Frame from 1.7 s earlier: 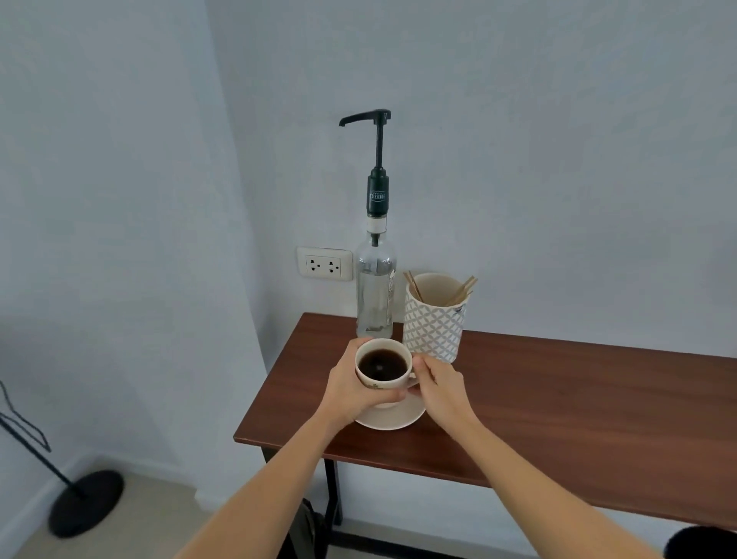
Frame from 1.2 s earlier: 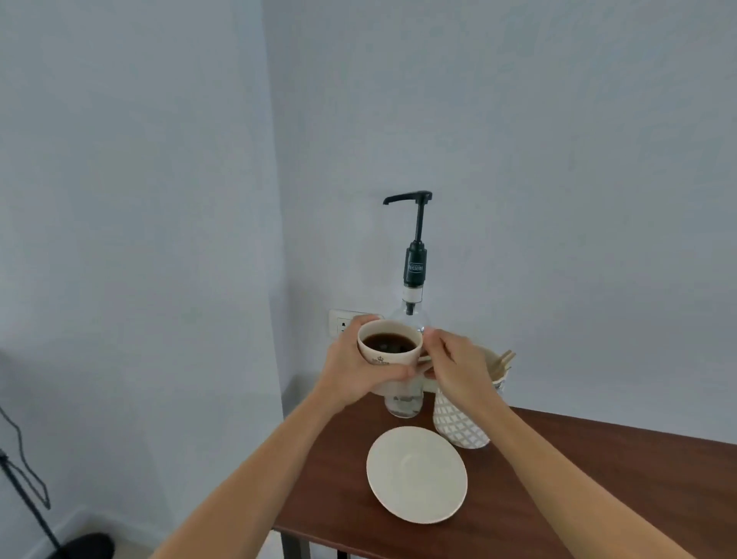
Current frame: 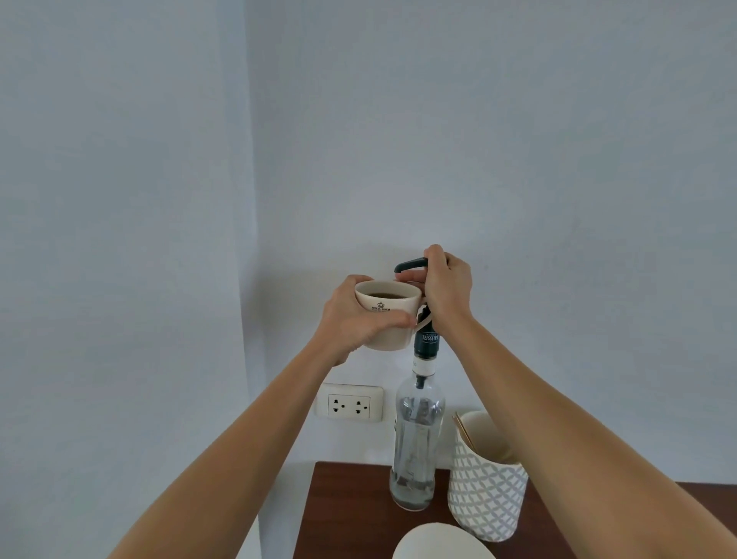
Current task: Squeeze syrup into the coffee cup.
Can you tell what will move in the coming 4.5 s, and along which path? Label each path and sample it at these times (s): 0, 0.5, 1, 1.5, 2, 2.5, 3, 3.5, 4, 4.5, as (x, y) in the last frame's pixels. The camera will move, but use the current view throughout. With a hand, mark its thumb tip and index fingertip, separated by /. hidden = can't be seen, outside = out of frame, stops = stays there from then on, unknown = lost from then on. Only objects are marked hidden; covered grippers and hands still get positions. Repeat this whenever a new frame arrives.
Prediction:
white coffee cup: (388, 313) (388, 313) (388, 314) (389, 315) (389, 313) (389, 315) (389, 317) (389, 317) (408, 390) (450, 517)
left hand: (417, 318)/(384, 286) (417, 317)/(385, 284) (417, 318)/(385, 285) (418, 318)/(386, 285) (417, 316)/(384, 283) (417, 317)/(386, 285) (418, 320)/(386, 286) (420, 322)/(384, 287) (444, 411)/(400, 353) outside/(438, 477)
right hand: (426, 259)/(414, 275) (427, 260)/(412, 276) (428, 262)/(415, 279) (426, 258)/(411, 275) (429, 257)/(412, 273) (428, 260)/(415, 275) (429, 266)/(419, 284) (438, 238)/(427, 267) (461, 362)/(437, 386) (505, 494)/(478, 508)

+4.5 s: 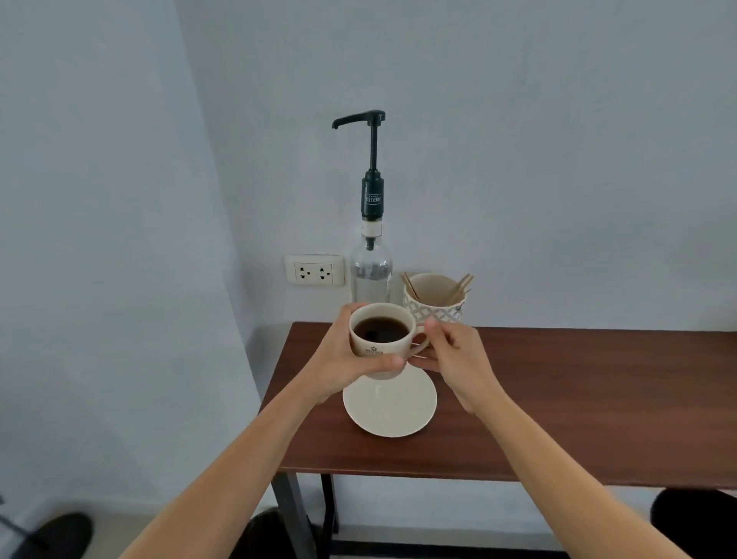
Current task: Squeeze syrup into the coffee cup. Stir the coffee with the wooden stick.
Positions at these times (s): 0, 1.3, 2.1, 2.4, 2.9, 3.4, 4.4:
white coffee cup: (382, 339) (392, 378) stops
wooden stir stick: (457, 288) (457, 288) (421, 347) (394, 351) (398, 341) (416, 337) (398, 338)
left hand: (400, 365)/(376, 313) (413, 408)/(385, 343) (406, 398)/(378, 345) stops
right hand: (428, 322)/(407, 333) (477, 285)/(477, 299) (428, 316)/(436, 327) (397, 332)/(395, 351) (402, 327)/(398, 342) (414, 321)/(418, 343) (400, 322)/(398, 340)

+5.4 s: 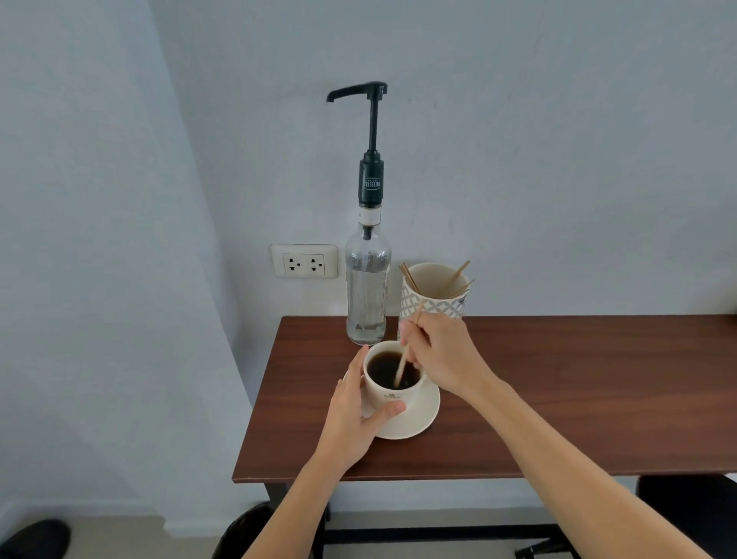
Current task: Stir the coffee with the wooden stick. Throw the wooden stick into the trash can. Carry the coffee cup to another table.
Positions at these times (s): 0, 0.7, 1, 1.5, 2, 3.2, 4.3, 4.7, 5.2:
white coffee cup: (394, 377) (393, 377) (393, 376) (393, 377) (399, 375) hidden (391, 382) (391, 382) (381, 432)
white saucer: (398, 407) (398, 407) (398, 407) (398, 407) (398, 407) (398, 407) (398, 407) (388, 413) (381, 457)
wooden stir stick: (408, 346) (410, 342) (412, 338) (442, 334) (474, 325) (215, 512) hidden hidden hidden
left hand: (406, 400)/(378, 345) (408, 399)/(382, 344) (409, 400)/(382, 344) (412, 399)/(382, 343) (401, 385)/(372, 340) (183, 372)/(163, 344) (358, 397)/(345, 366) (362, 411)/(344, 376) (345, 450)/(339, 401)
right hand: (405, 320)/(407, 345) (412, 321)/(408, 343) (415, 320)/(410, 341) (452, 311)/(441, 329) (499, 303)/(479, 319) (232, 493)/(222, 501) (453, 411)/(449, 409) (424, 424)/(429, 391) (397, 483)/(419, 438)

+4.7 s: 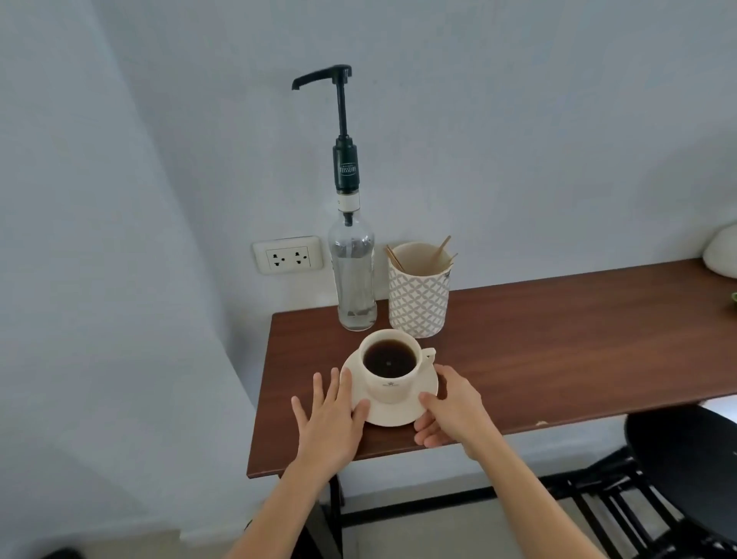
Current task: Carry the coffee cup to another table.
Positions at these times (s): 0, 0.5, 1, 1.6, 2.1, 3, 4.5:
white coffee cup: (389, 365) (385, 409) (382, 446) outside hidden hidden hidden
white saucer: (389, 392) (388, 434) (385, 470) outside hidden hidden hidden
left hand: (364, 393)/(342, 362) (353, 432)/(341, 387) (344, 480)/(320, 420) outside unknown
right hand: (425, 396)/(426, 366) (406, 455)/(422, 410) (411, 495)/(420, 447) outside unknown

